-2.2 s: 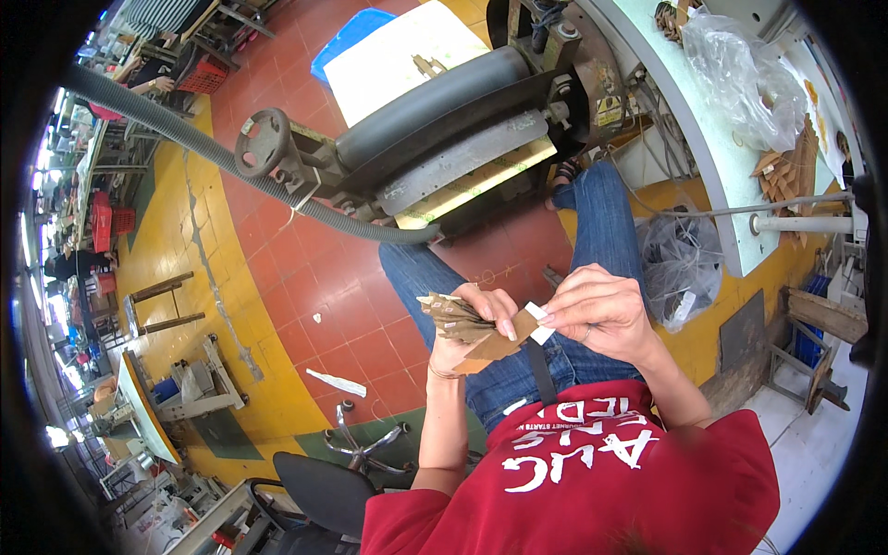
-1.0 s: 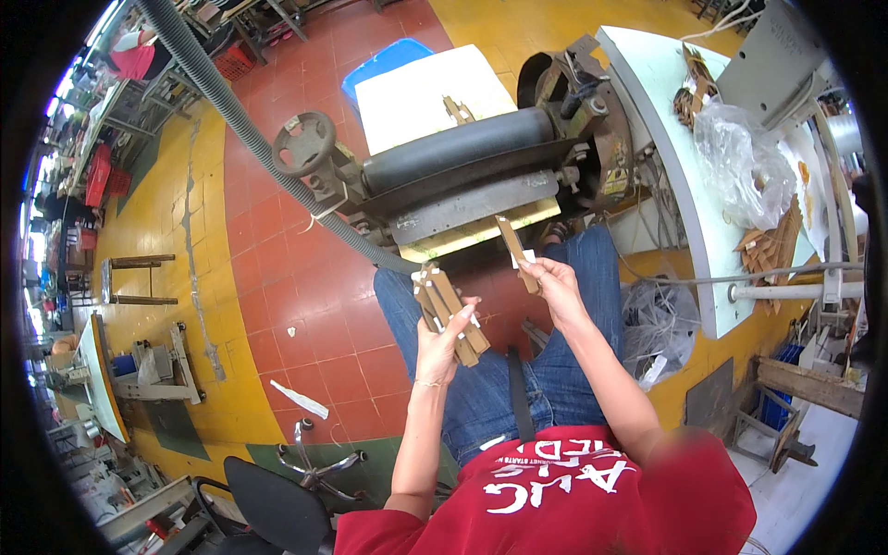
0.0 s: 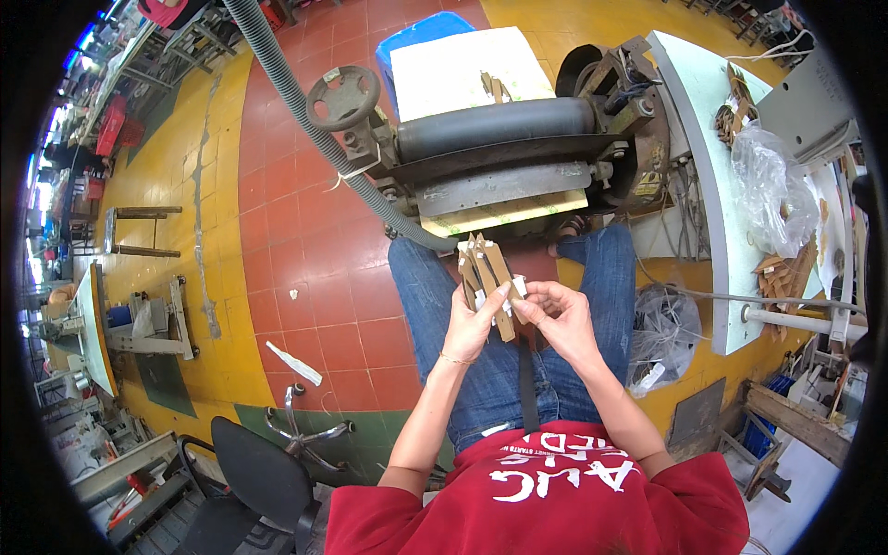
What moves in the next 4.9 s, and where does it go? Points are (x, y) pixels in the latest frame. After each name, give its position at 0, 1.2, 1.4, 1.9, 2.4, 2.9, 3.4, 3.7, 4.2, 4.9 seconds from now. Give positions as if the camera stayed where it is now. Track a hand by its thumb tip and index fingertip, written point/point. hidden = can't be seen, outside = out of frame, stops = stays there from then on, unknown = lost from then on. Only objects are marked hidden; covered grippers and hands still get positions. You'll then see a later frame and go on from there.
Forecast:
bundle of brown strips with white tabs: (481, 284) (481, 292) (483, 294) (486, 292) (463, 290) (479, 287) (483, 289) (477, 289) (490, 294) (494, 293)
brown strip with white tab: (505, 282) (517, 291) (516, 292) (518, 291) (533, 230) hidden hidden hidden hidden hidden
brown strip with white tab: hidden hidden hidden hidden hidden hidden (509, 285) (516, 295) (530, 307) (531, 301)
left hand: (505, 285)/(502, 277) (508, 295)/(504, 283) (511, 299)/(507, 287) (514, 297)/(508, 286) (463, 276)/(472, 273) (490, 282)/(494, 278) (504, 285)/(501, 279) (505, 289)/(499, 281) (517, 297)/(510, 287) (526, 301)/(516, 290)
right hand: (519, 305)/(521, 292) (535, 304)/(532, 306) (536, 305)/(537, 302) (530, 303)/(528, 297) (536, 236)/(534, 245) (527, 292)/(527, 284) (518, 302)/(518, 300) (526, 309)/(525, 308) (546, 304)/(543, 299) (542, 304)/(538, 300)

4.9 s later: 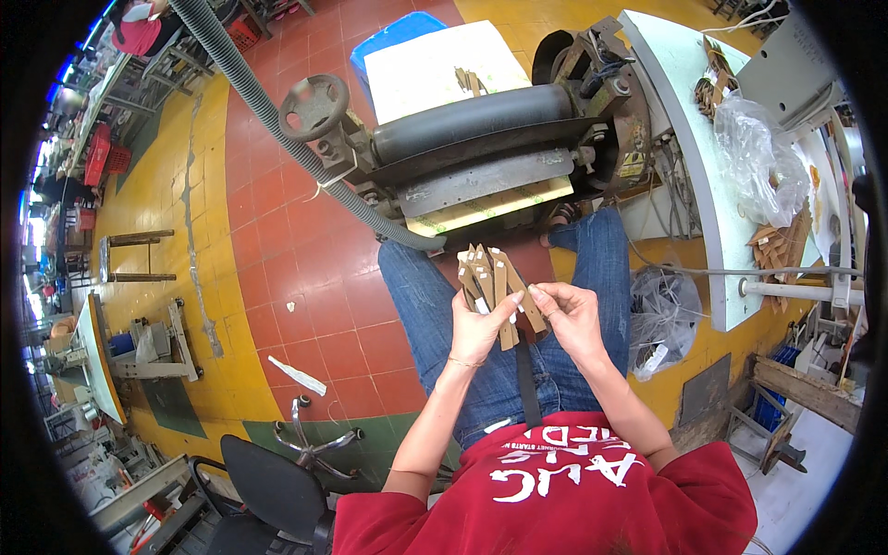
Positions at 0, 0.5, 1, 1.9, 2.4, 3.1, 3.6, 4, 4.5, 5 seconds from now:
bundle of brown strips with white tabs: (484, 289) (469, 283) (459, 291) (471, 286) (459, 293) (462, 281) (467, 287) (469, 289) (471, 289) (445, 289)
brown strip with white tab: (522, 293) (506, 268) (550, 173) hidden hidden hidden hidden hidden hidden hidden
brown strip with white tab: hidden hidden hidden (512, 279) (505, 187) hidden hidden hidden hidden hidden
brown strip with white tab: hidden hidden hidden hidden hidden (494, 285) (501, 294) (503, 294) (504, 290) (517, 227)
left hand: (517, 294)/(506, 283) (494, 283)/(486, 275) (468, 284)/(473, 277) (473, 282)/(481, 267) (458, 289)/(468, 274) (483, 274)/(480, 263) (488, 282)/(484, 272) (490, 285)/(484, 272) (490, 284)/(483, 274) (451, 279)/(449, 271)
right hand: (534, 295)/(529, 291) (523, 281)/(517, 279) (516, 186)/(543, 170) (523, 289)/(527, 292) (511, 184)/(518, 188) (507, 304)/(511, 302) (514, 299)/(511, 300) (518, 297)/(511, 295) (512, 298)/(506, 295) (521, 228)/(516, 232)

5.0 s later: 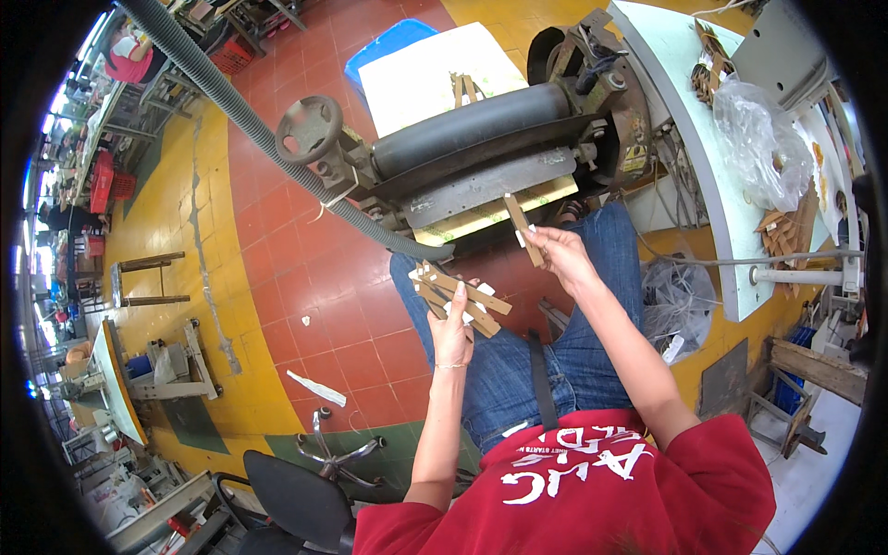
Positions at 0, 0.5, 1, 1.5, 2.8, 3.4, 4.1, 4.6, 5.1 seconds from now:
bundle of brown strips with white tabs: (455, 297) (463, 296) (466, 293) (472, 292) (462, 289) (468, 288) stops
brown strip with white tab: hidden (487, 289) (505, 281) (511, 295) (522, 245) hidden hidden hidden hidden
left hand: (461, 287)/(458, 279) (475, 289)/(472, 276) (485, 284)/(481, 276) (498, 287)/(490, 284) (485, 280)/(474, 270) (470, 280)/(472, 266) (494, 282)/(488, 274) (500, 286)/(493, 278) (489, 280)/(484, 272)
right hand: (527, 231)/(522, 235) (516, 279)/(523, 257) (524, 288)/(515, 290) (527, 295)/(525, 300) (532, 255)/(531, 265) (523, 260)/(528, 252) (520, 292)/(521, 289) (520, 291)/(518, 291) (525, 280)/(521, 279)

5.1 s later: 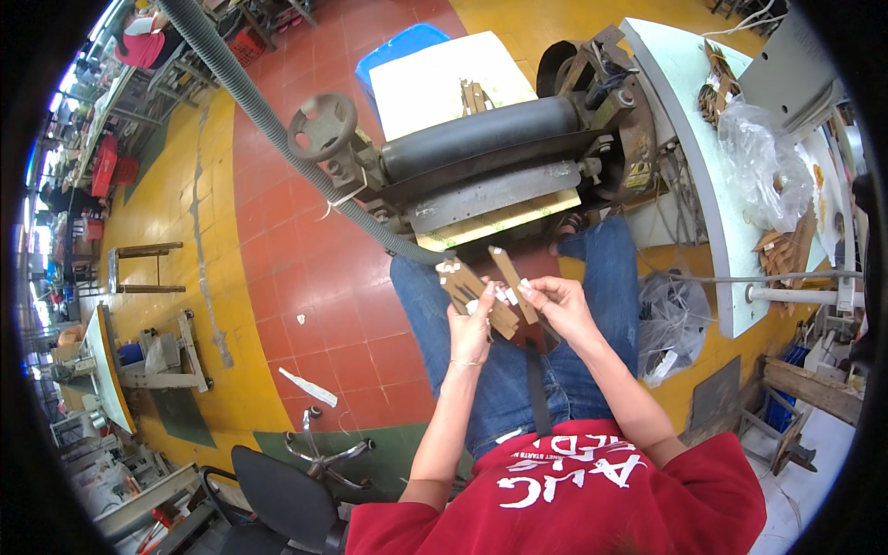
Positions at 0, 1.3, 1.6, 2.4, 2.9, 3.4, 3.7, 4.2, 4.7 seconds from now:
bundle of brown strips with white tabs: (475, 296) (473, 300) (482, 300) (466, 306) (478, 298) (471, 304) (483, 301) (492, 309) (492, 305)
brown strip with white tab: hidden (501, 290) (512, 297) (524, 208) hidden hidden hidden hidden hidden
brown strip with white tab: hidden hidden hidden hidden (502, 298) (501, 293) (523, 304) (533, 311) (531, 310)
left hand: (490, 287)/(485, 280) (493, 291)/(491, 286) (503, 295)/(501, 295) (473, 290)/(474, 288) (487, 293)/(491, 276) (489, 294)/(487, 288) (510, 303)/(505, 297) (519, 308)/(515, 305) (522, 307)/(515, 304)
right hand: (525, 289)/(521, 288) (520, 303)/(516, 302) (527, 301)/(525, 297) (525, 209)/(525, 213) (521, 307)/(519, 300) (527, 304)/(524, 304) (534, 301)/(534, 301) stops

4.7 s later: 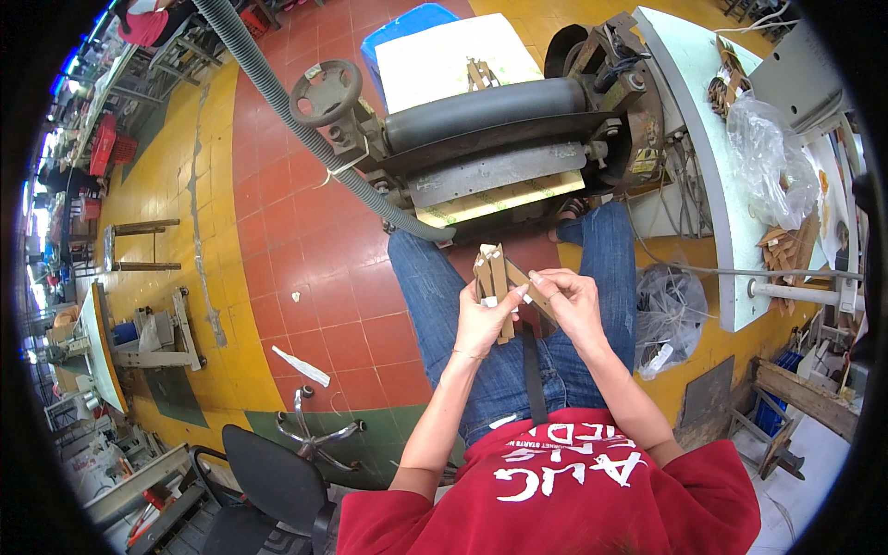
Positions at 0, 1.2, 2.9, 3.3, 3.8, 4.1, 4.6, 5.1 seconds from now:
bundle of brown strips with white tabs: (491, 284) (466, 266) (465, 265) (471, 265) (492, 280) (497, 281) (492, 284) (488, 285)
brown strip with white tab: hidden (494, 269) (529, 186) hidden hidden hidden hidden hidden
left hand: (522, 288)/(514, 284) (485, 261)/(492, 246) (459, 251)/(473, 238) (474, 254)/(485, 229) (504, 266)/(515, 252) (508, 268)/(519, 255) (509, 273)/(513, 267) (511, 274)/(507, 264)
right hand: (538, 281)/(534, 279) (511, 295)/(515, 281) (535, 195)/(532, 199) (515, 278)/(524, 261) (529, 283)/(532, 272) (534, 278)/(530, 275) (535, 279)/(531, 273) (523, 282)/(520, 280)

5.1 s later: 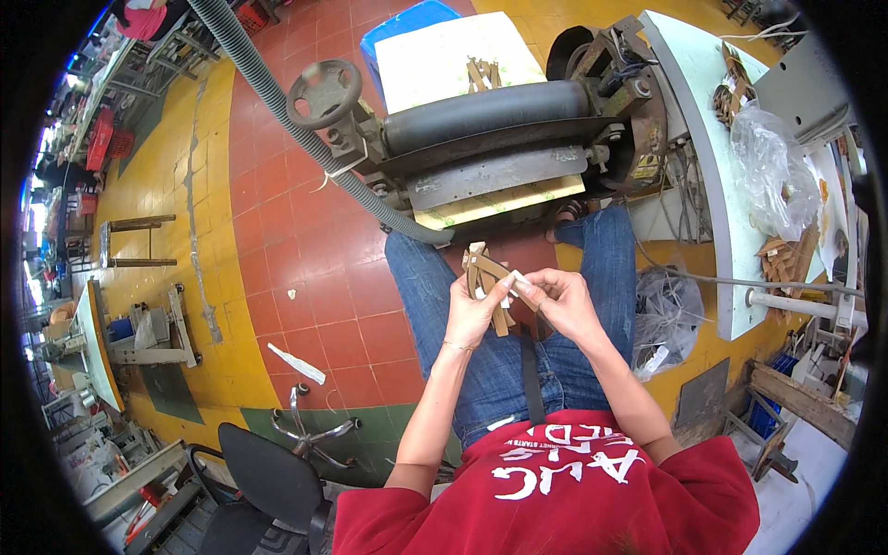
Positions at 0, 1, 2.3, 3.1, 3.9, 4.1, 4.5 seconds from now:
bundle of brown strips with white tabs: (487, 289) (462, 281) (477, 285) (475, 278) (475, 268) (477, 277) (490, 278)
brown strip with white tab: hidden (486, 280) (512, 276) (508, 253) hidden hidden hidden
brown strip with white tab: hidden hidden hidden hidden (501, 275) (508, 277) (526, 289)
left hand: (510, 278)/(505, 268) (456, 266)/(484, 247) (507, 279)/(501, 277) (503, 273)/(498, 263) (492, 272)/(502, 238) (496, 279)/(507, 242) (495, 276)/(509, 258)
right hand: (522, 286)/(519, 284) (514, 267)/(526, 251) (531, 279)/(528, 274) (530, 278)/(526, 280) (517, 289)/(521, 275) (527, 286)/(527, 283) (543, 295)/(538, 293)

